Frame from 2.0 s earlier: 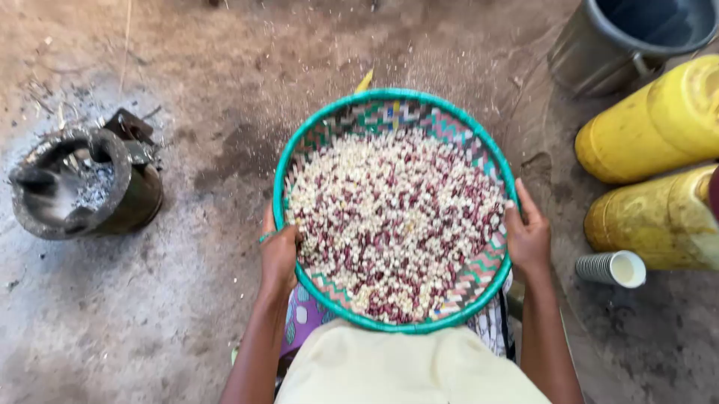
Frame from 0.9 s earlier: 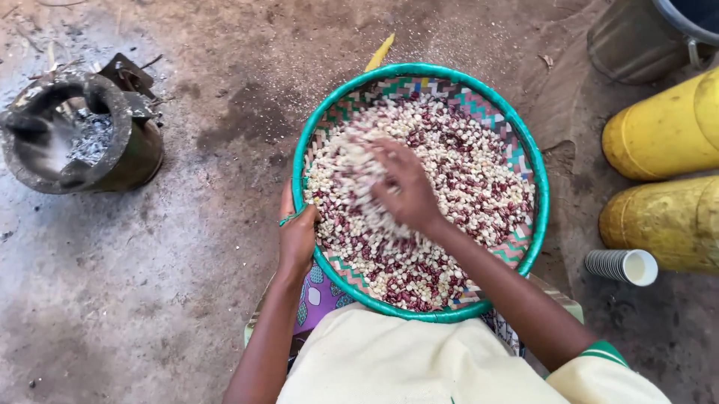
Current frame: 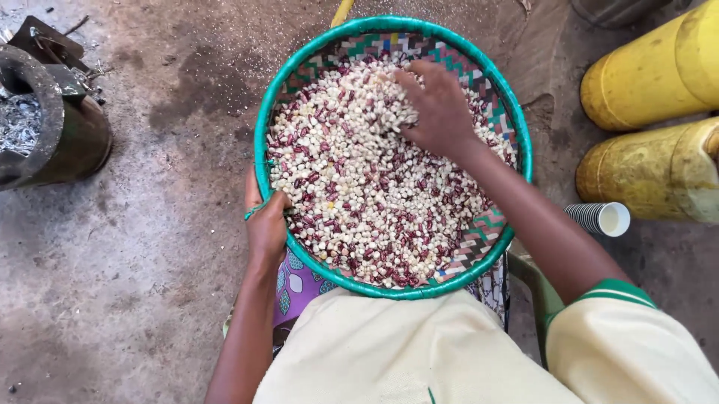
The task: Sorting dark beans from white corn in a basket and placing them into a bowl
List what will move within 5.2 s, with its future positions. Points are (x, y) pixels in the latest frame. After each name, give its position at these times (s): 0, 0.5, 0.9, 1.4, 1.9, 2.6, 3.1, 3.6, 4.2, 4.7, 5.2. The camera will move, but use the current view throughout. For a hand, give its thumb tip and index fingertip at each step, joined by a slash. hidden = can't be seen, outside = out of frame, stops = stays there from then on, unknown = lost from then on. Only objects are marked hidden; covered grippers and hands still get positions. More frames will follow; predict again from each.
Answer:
green-rimmed woven basket of corn and beans: (393, 157) (394, 166) (390, 159) (392, 160) (390, 164) (395, 169) (397, 167) (400, 168) (404, 170) (393, 171) (414, 197)
left hand: (284, 200)/(266, 154) (290, 202)/(267, 156) (285, 198)/(257, 155) (285, 191)/(260, 149) (284, 183)/(260, 148) (290, 186)/(267, 152) (293, 187)/(266, 153) (290, 189)/(265, 155) (289, 176)/(283, 155) (287, 191)/(288, 188) (317, 200)/(309, 167)
right hand: (400, 124)/(398, 71) (420, 199)/(437, 196) (393, 174)/(393, 162) (345, 242)/(310, 238) (325, 209)/(309, 181) (319, 142)/(313, 100) (420, 221)/(402, 191) (375, 78)/(369, 56) (409, 209)/(390, 158) (505, 152)/(505, 150) (523, 197)/(526, 204)

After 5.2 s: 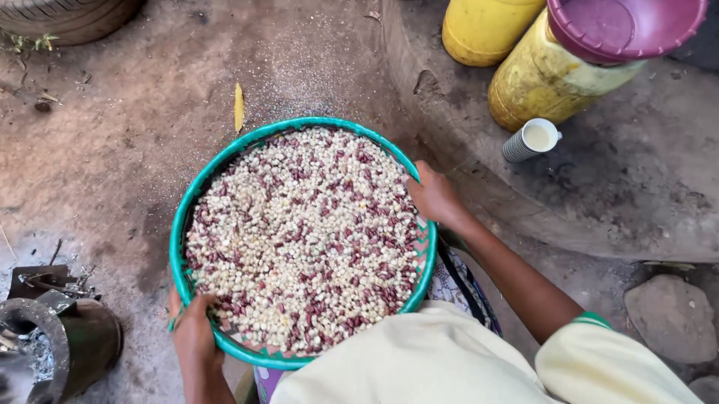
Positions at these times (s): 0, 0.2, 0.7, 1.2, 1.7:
green-rimmed woven basket of corn and beans: (303, 241) (296, 234) (295, 208) (301, 200) (297, 201)
black and white striped mug: (531, 140) (531, 140) (531, 140) (531, 146) (529, 157)
left hand: (211, 299)/(195, 276) (214, 293)/(146, 257) (356, 276)/(336, 232) (363, 271)/(342, 228) (362, 269)/(340, 226)
right hand: (406, 179)/(416, 182) (404, 173)/(411, 177) (541, 151)/(545, 148) (554, 158)/(555, 140) (513, 171)/(519, 176)

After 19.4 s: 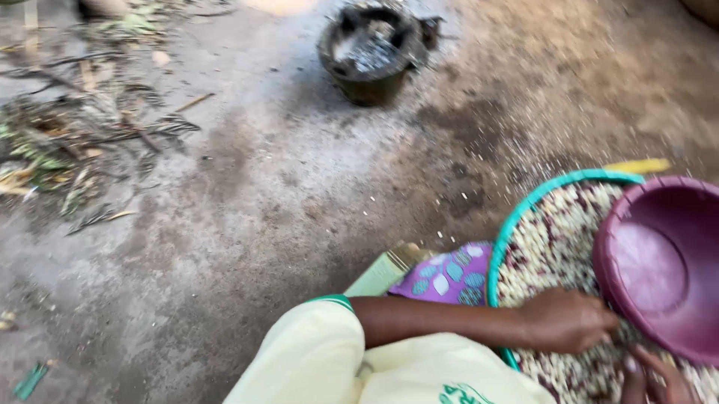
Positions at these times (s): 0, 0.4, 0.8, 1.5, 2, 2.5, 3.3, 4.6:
left hand: (605, 339)/(617, 334) (599, 313)/(619, 318) (599, 310)/(613, 315) (580, 315)/(606, 318) (586, 323)/(610, 325) (586, 321)/(615, 322) (595, 312)/(604, 317) (584, 325)/(588, 327)
right hand: (642, 365)/(642, 350) (652, 365)/(649, 357) (589, 353)/(595, 330) (584, 352)/(581, 340) (617, 356)/(608, 354) unknown

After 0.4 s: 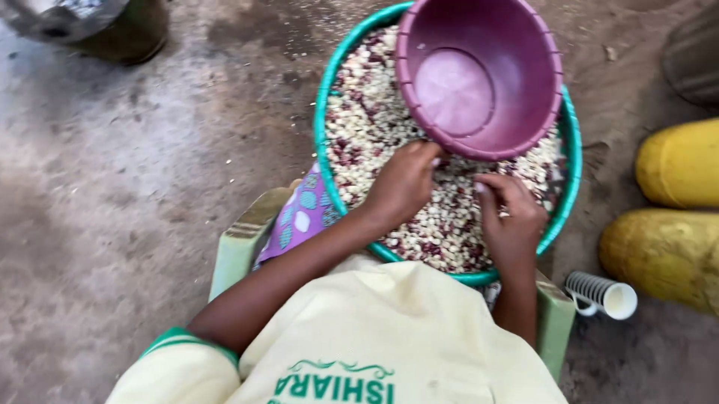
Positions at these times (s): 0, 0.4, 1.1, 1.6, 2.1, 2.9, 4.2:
left hand: (430, 163)/(447, 156) (427, 161)/(440, 158) (420, 173)/(440, 161) (426, 177)/(444, 166) (425, 176)/(446, 161) (428, 164)/(437, 162) (429, 178)/(434, 177)
right hand: (480, 183)/(476, 179) (437, 204)/(431, 182) (437, 202)/(431, 194) (469, 181)/(463, 183) unknown

